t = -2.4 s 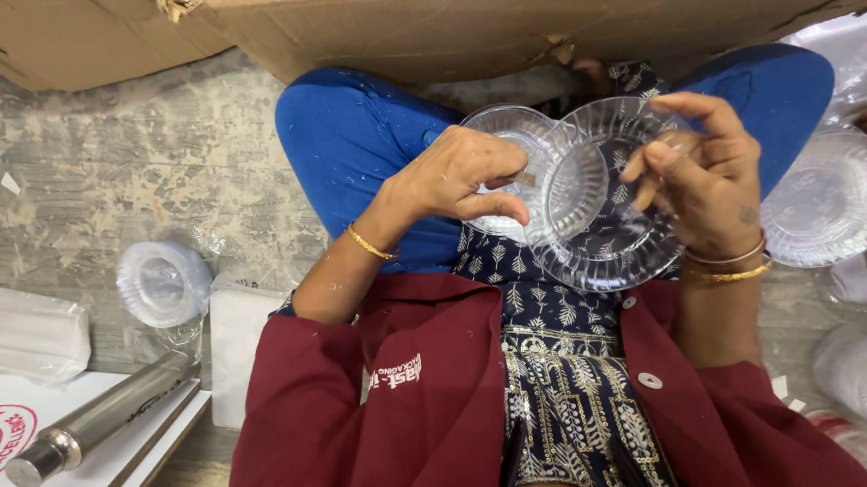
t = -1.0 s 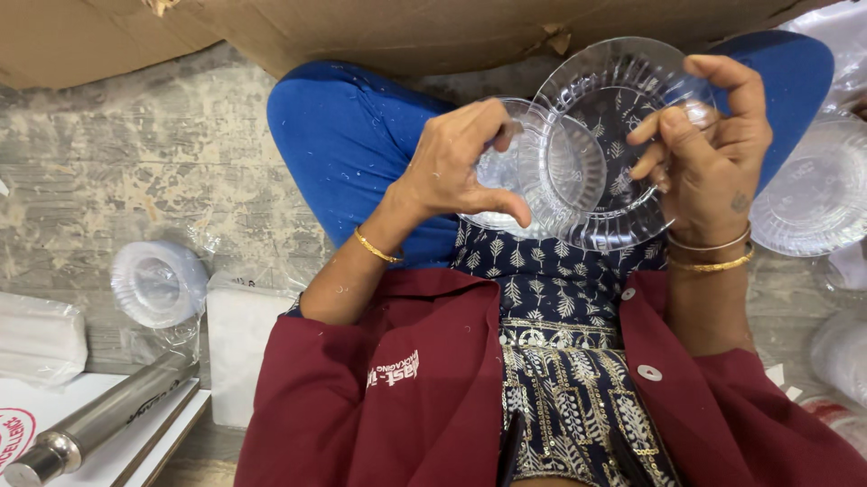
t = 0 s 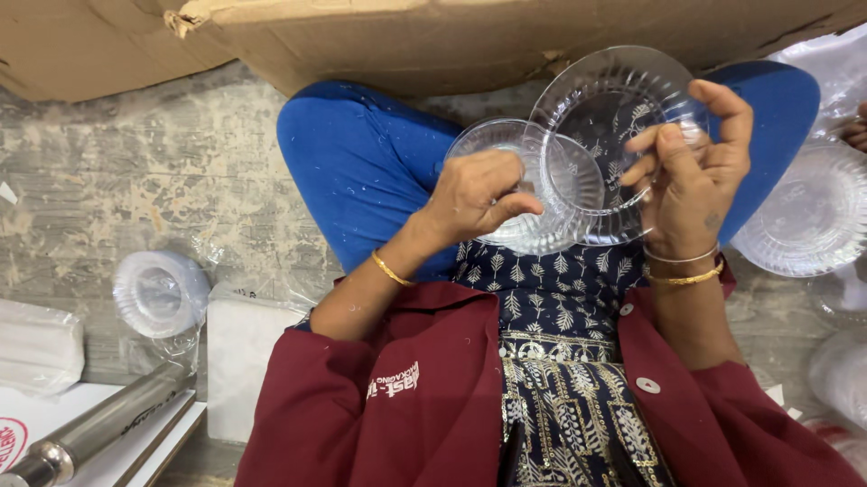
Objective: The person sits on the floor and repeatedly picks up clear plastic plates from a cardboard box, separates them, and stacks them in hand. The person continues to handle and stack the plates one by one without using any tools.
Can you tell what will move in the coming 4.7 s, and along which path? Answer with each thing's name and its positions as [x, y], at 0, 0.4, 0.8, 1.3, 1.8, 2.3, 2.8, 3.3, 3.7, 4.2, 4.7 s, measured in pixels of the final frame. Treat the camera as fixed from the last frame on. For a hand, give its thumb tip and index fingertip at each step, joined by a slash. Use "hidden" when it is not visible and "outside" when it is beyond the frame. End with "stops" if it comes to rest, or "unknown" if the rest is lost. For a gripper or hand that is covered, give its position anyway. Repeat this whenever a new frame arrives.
clear plastic plate: [616, 145] [864, 167] [839, 215] [864, 190] stops
clear plastic plate: [512, 179] [512, 179] [512, 179] [512, 179] [523, 162] [563, 144] [568, 148] [601, 148] [601, 159] [622, 150] [615, 152]
small blue-handled blade: [522, 184] hidden hidden hidden hidden hidden [496, 137] [527, 151] [526, 156] [544, 162] [546, 160]
left hand: [545, 214]/[503, 185] [497, 197]/[482, 190] [510, 190]/[494, 191] [526, 158]/[506, 174] [452, 153]/[445, 172] [465, 141]/[450, 150] [532, 147]/[512, 78] [556, 144]/[550, 88] [561, 145]/[563, 98] [580, 154]/[569, 100] [575, 143]/[588, 96]
right hand: [665, 128]/[694, 97] outside outside [742, 129]/[763, 112] [575, 133]/[589, 96] [632, 101]/[648, 78] [656, 135]/[678, 88] [679, 121]/[716, 55] [691, 117]/[714, 60] [727, 103]/[750, 64] [714, 123]/[719, 79]

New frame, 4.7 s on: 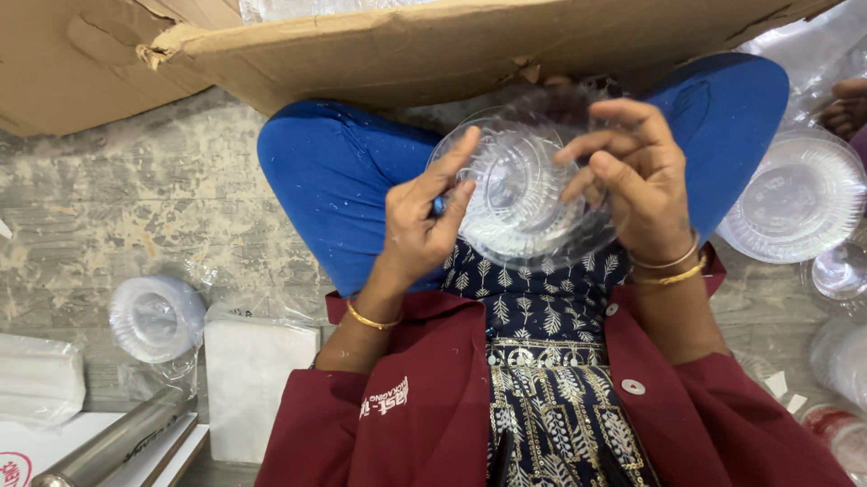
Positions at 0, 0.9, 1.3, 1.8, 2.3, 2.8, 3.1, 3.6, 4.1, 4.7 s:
clear plastic plate: [549, 173] [568, 148] [550, 166] [591, 128] [578, 139] [549, 143] stops
small blue-handled blade: [442, 203] [477, 220] [455, 206] [505, 243] [459, 192] [453, 169] [468, 196] [463, 186] stops
left hand: [470, 185]/[470, 144] [510, 202]/[466, 136] [492, 193]/[454, 122] [539, 239]/[482, 165] [514, 244]/[472, 161] [509, 250]/[456, 161] [513, 244]/[462, 196] [510, 243]/[463, 191] [509, 249]/[456, 183] [520, 248]/[462, 185]
right hand: [598, 158]/[599, 117] [630, 129]/[637, 114] [604, 143]/[624, 101] [646, 124]/[672, 100] [626, 136]/[649, 115] [597, 142]/[616, 120] [598, 141]/[616, 122] [597, 146]/[616, 128] [589, 148]/[607, 130] [591, 152]/[611, 130]

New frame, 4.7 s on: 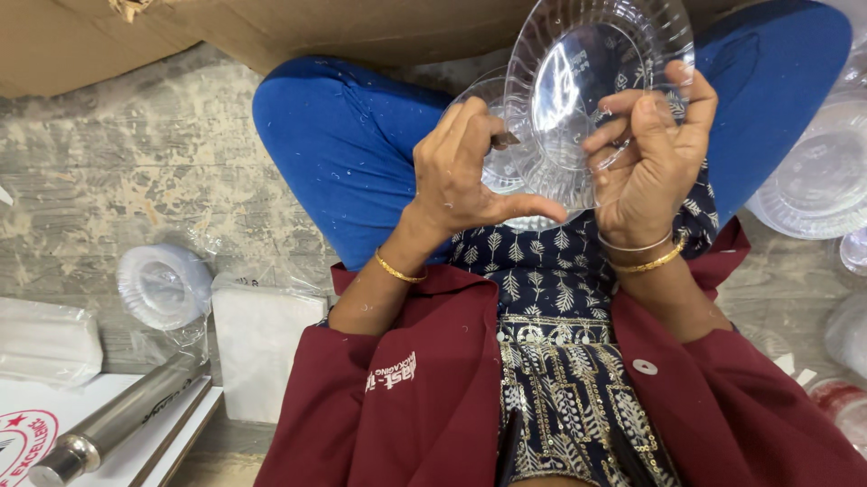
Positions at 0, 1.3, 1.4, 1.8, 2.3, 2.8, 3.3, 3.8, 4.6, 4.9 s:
clear plastic plate: [597, 87] [813, 165] [818, 164] [809, 161] stops
clear plastic plate: [515, 142] [515, 142] [515, 142] [515, 142] [533, 143] [578, 117] [574, 122] [536, 180] [538, 178] [536, 191]
small blue-handled blade: [500, 139] [474, 157] [469, 162] [458, 168] [455, 148] [452, 128] [474, 153] [457, 134] [448, 146] [452, 154]
left hand: [564, 216]/[497, 138] [507, 155]/[476, 153] [501, 158]/[472, 159] [486, 157]/[465, 163] [454, 156]/[441, 168] [465, 132]/[463, 91] [499, 164]/[490, 129] [483, 145]/[484, 114] [485, 154]/[483, 110] [480, 154]/[483, 119]
right hand: [653, 98]/[677, 70] [842, 161]/outside [842, 159]/outside [828, 127]/outside [567, 115]/[592, 88] [640, 92]/[655, 78] [631, 103]/[644, 90] [582, 145]/[581, 108] [593, 141]/[591, 105] [582, 150]/[578, 121]

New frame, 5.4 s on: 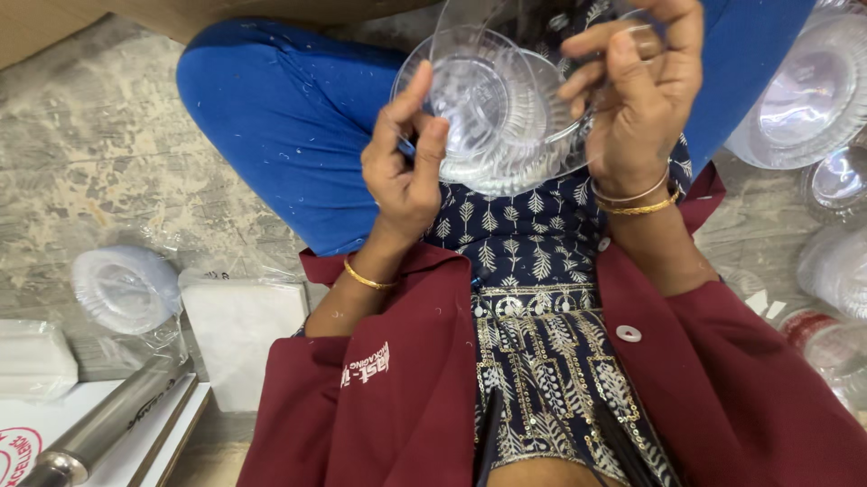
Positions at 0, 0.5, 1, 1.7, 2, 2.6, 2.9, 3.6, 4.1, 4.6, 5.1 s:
clear plastic plate: [531, 74] [572, 44] [545, 53] [544, 45] [569, 40] [804, 83] [779, 77] stops
clear plastic plate: [466, 96] [466, 96] [466, 96] [466, 96] [466, 96] [466, 96] [466, 96] [473, 76] [496, 55] [495, 112] [541, 86]
small blue-handled blade: [409, 139] [429, 142] [434, 100] [442, 110] [463, 140] [439, 121] [437, 128] hidden hidden [407, 130] [406, 87]
left hand: [445, 121]/[422, 73] [460, 154]/[440, 111] [502, 172]/[428, 115] [492, 154]/[439, 123] [496, 171]/[458, 145] [466, 124]/[443, 123] [461, 129]/[441, 131] [427, 123]/[419, 133] [391, 108]/[393, 114] [437, 111]/[431, 82] [395, 89]/[415, 64]
right hand: [625, 34]/[638, 6] [657, 24]/[677, 4] [622, 36]/[636, 14] [611, 38]/[631, 14] [647, 29]/[666, 13] [837, 82]/outside [840, 64]/outside [506, 60]/[526, 14] [559, 14]/outside [550, 62]/[561, 25] [588, 45]/outside

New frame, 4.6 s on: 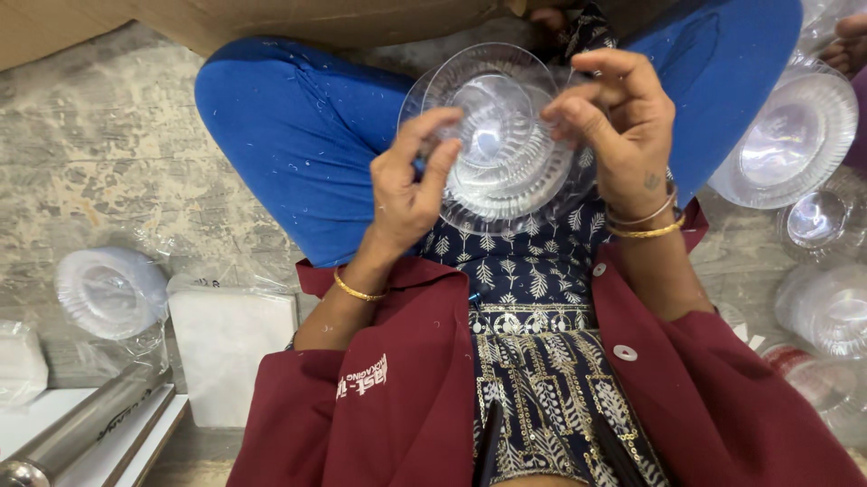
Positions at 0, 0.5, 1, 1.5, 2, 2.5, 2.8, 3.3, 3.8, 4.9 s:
clear plastic plate: [512, 149] [558, 128] [542, 190] [542, 188] [546, 176] [548, 194] [528, 192] [519, 185] [546, 132] [547, 200]
small blue-handled blade: [423, 160] [425, 119] [465, 156] [469, 160] [477, 187] [481, 148] [471, 156] [460, 147] [474, 151] [481, 151]
left hand: [453, 144]/[450, 116] [415, 120]/[435, 97] [483, 255]/[462, 163] [481, 265]/[447, 178] [490, 247]/[452, 191] [486, 269]/[478, 150] [475, 263]/[451, 169] [466, 248]/[441, 166] [481, 225]/[452, 166] [470, 271]/[470, 162]
right hand: [565, 104]/[576, 71] [602, 92]/[621, 36] [564, 135]/[546, 91] [567, 130]/[547, 90] [575, 119]/[561, 82] [568, 139]/[547, 103] [554, 137]/[535, 103] [548, 124]/[535, 86] [585, 79]/[586, 42] [564, 144]/[547, 107]

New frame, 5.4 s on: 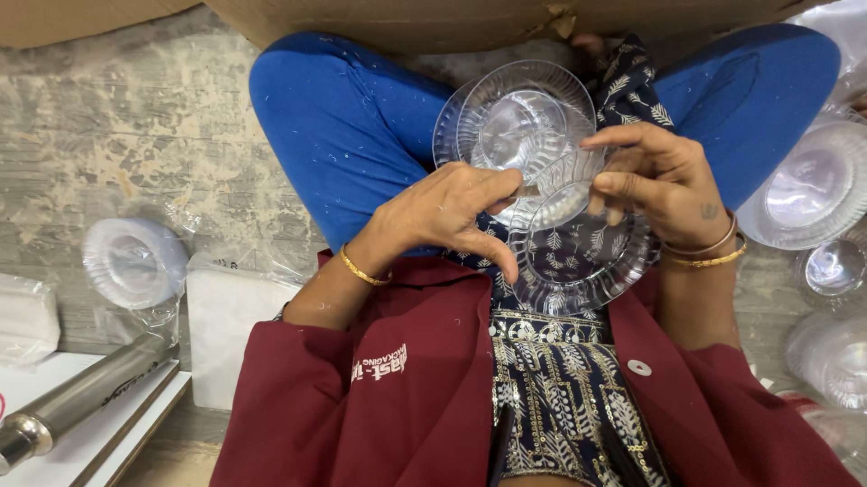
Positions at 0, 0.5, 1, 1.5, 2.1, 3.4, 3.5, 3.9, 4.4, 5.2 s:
clear plastic plate: [578, 226] [581, 214] [586, 224] [590, 224] [593, 219] [587, 203] [591, 205] [585, 208] [578, 210] [578, 187]
small blue-handled blade: [523, 192] [517, 205] [519, 182] [516, 186] [516, 190] [517, 197] [516, 187] [511, 189] [496, 173] [499, 163]
left hand: [508, 281]/[496, 202] [514, 258]/[492, 208] [510, 263]/[495, 195] [514, 254]/[494, 199] [515, 248]/[490, 202] [521, 221]/[488, 199] [520, 226]/[491, 194] [519, 224]/[490, 196] [521, 191]/[533, 149] [511, 252]/[505, 164]
right hand: [601, 179]/[590, 145] [609, 172]/[603, 134] [608, 176]/[597, 139] [612, 174]/[604, 137] [616, 170]/[609, 133] [615, 157]/[614, 117] [616, 157]/[614, 118] [613, 160]/[610, 122] [606, 161]/[600, 121] [619, 147]/[619, 96]

